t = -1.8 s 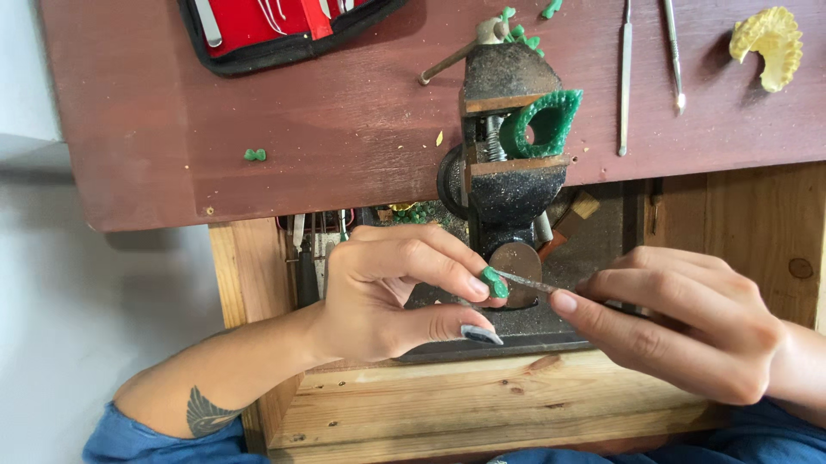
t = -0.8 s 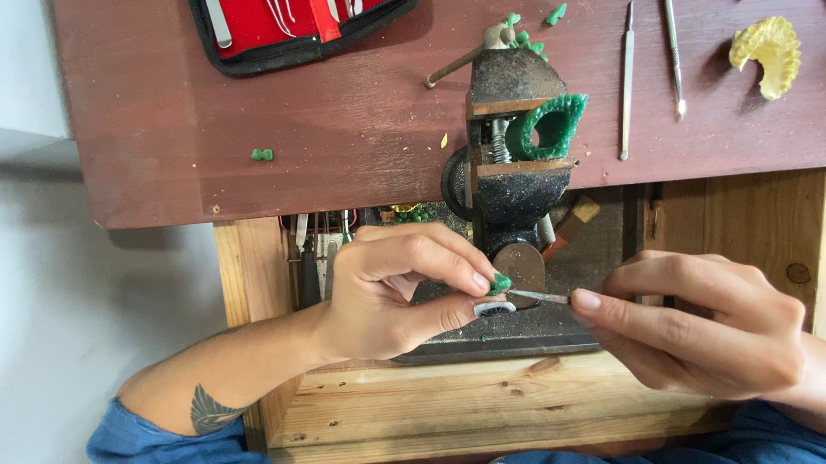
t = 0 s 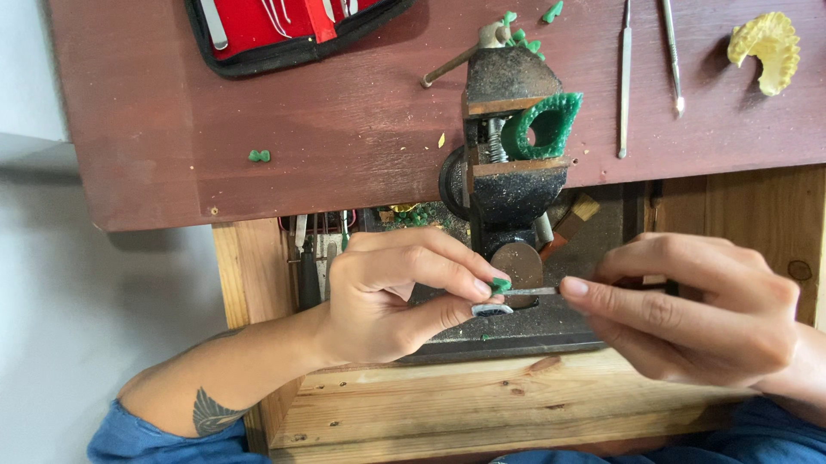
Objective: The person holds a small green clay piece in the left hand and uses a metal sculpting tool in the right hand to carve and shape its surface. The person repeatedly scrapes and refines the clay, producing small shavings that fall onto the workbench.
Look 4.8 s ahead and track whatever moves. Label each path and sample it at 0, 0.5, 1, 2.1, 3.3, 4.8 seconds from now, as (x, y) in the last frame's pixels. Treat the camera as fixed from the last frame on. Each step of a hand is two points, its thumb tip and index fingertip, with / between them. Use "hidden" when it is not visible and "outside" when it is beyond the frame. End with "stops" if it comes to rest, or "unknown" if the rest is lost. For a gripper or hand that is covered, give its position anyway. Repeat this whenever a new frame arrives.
pointed metal sculpting file: (547, 291) (544, 287) (545, 285) (553, 285) (542, 281) (549, 265)
right hand: (580, 292)/(565, 282) (582, 285)/(564, 279) (582, 282)/(566, 277) (585, 277)/(576, 278) (585, 268)/(562, 263) (593, 250)/(574, 243)

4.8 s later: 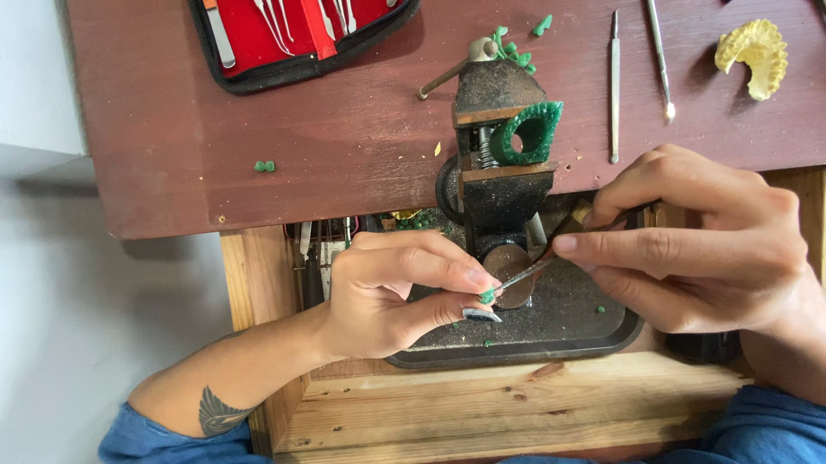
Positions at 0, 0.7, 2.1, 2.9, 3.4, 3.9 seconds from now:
right hand: (581, 249)/(563, 244) (571, 247)/(558, 246) (598, 253)/(574, 242) (582, 257)/(567, 248) (576, 254)/(562, 248) (595, 247)/(577, 240)

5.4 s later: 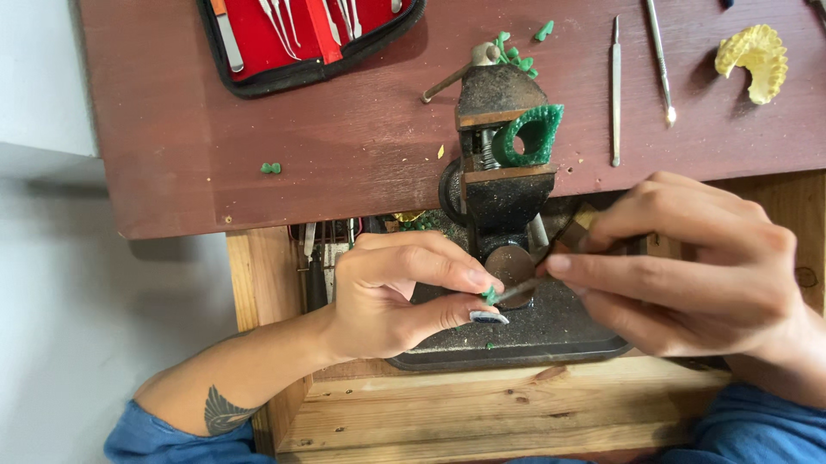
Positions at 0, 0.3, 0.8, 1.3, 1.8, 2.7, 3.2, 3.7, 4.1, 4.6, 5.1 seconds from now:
pointed metal sculpting file: (536, 282) (540, 283) (538, 288) (533, 290) (525, 288) (543, 298) (536, 295) (552, 285) (553, 300) (544, 294) (535, 288)
right hand: (570, 270)/(557, 267) (578, 282)/(565, 272) (580, 290)/(558, 288) (589, 285)/(556, 287) (575, 292)/(547, 287) (576, 295)/(566, 302) (575, 293)/(557, 293) (588, 294)/(578, 277) (590, 316)/(579, 291) (576, 293)/(567, 292) (570, 283)/(558, 280)

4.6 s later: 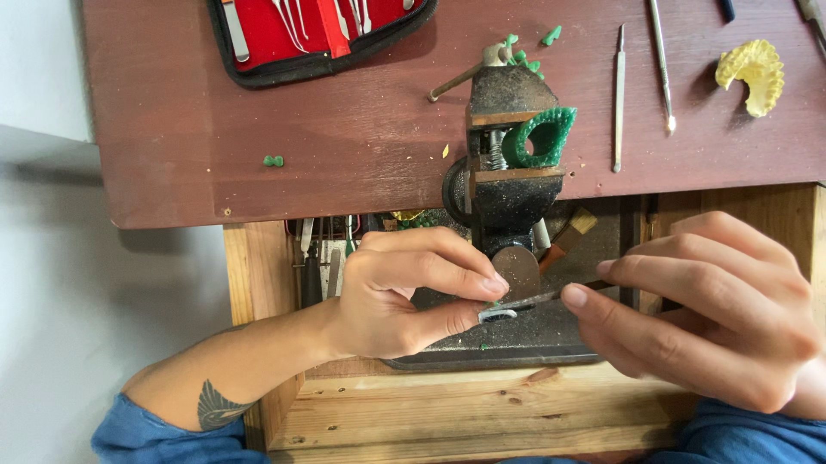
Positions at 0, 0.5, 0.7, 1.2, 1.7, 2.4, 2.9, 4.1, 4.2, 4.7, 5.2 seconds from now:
pointed metal sculpting file: (547, 296) (539, 290) (532, 290) (530, 295) (534, 301) (526, 297) (551, 297) (565, 280) (562, 287) (545, 307) (548, 308)
right hand: (578, 296)/(570, 295) (574, 286)/(562, 283) (565, 286)/(552, 279) (568, 298)/(550, 285) (572, 297)/(553, 293) (561, 306)/(543, 290) (588, 301)/(573, 290) (604, 296)/(592, 272) (600, 300)/(585, 277) (577, 303)/(570, 302) (579, 307)/(571, 302)

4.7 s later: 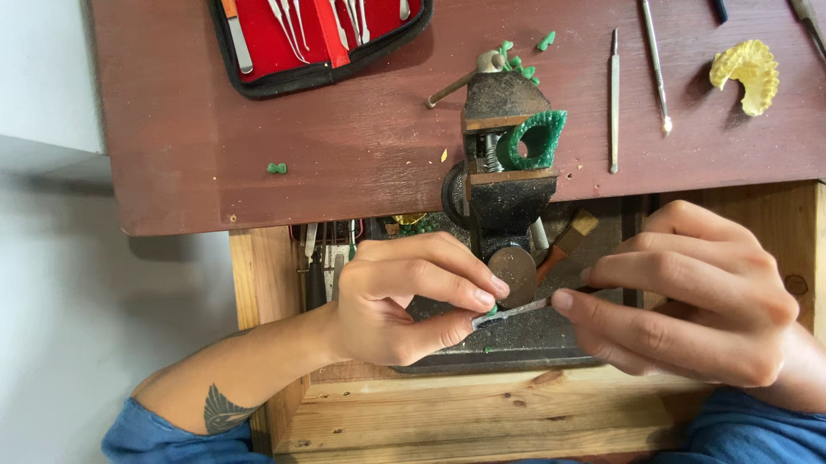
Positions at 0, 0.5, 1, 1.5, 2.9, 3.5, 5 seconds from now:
pointed metal sculpting file: (538, 304) (541, 305) (536, 307) (535, 308) (534, 309) (552, 292) (521, 315)
left hand: (482, 314)/(479, 306) (484, 313)/(486, 299) (482, 315)/(490, 303) (485, 315)/(494, 305) (485, 319)/(498, 310) (485, 318)/(482, 305) (490, 321)/(484, 308)
right hand: (570, 300)/(563, 299) (571, 304)/(564, 299) (573, 320)/(557, 299) (573, 310)/(560, 300) (573, 305)/(557, 302) (591, 295)/(575, 285) (558, 324)/(542, 306)

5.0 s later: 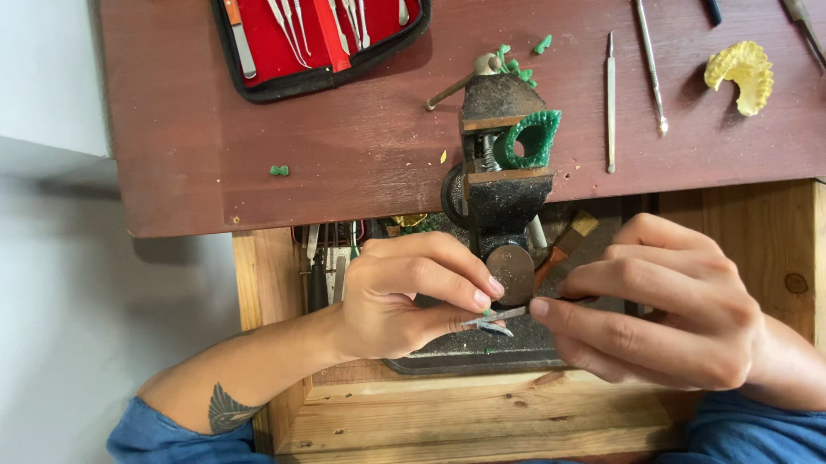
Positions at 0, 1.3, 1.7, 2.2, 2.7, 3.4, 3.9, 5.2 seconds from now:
small green clay piece: (488, 313) (480, 308) (482, 301) (484, 303) (485, 302) (483, 298) (482, 296) (478, 309)
pointed metal sculpting file: (518, 312) (511, 297) (537, 286) (522, 299) (518, 300) (517, 304) (540, 280) (543, 284)
left hand: (487, 318)/(481, 306) (486, 319)/(473, 297) (487, 323)/(480, 281) (487, 317)/(477, 295) (483, 317)/(478, 298) (491, 326)/(483, 305) (462, 311)/(475, 294) (459, 323)/(462, 298)
right hand: (554, 321)/(538, 303) (550, 301)/(528, 289) (571, 287)/(558, 275) (556, 305)/(542, 292) (552, 306)/(539, 290) (548, 315)/(537, 294) (565, 279)/(560, 269) (575, 295)/(563, 275)

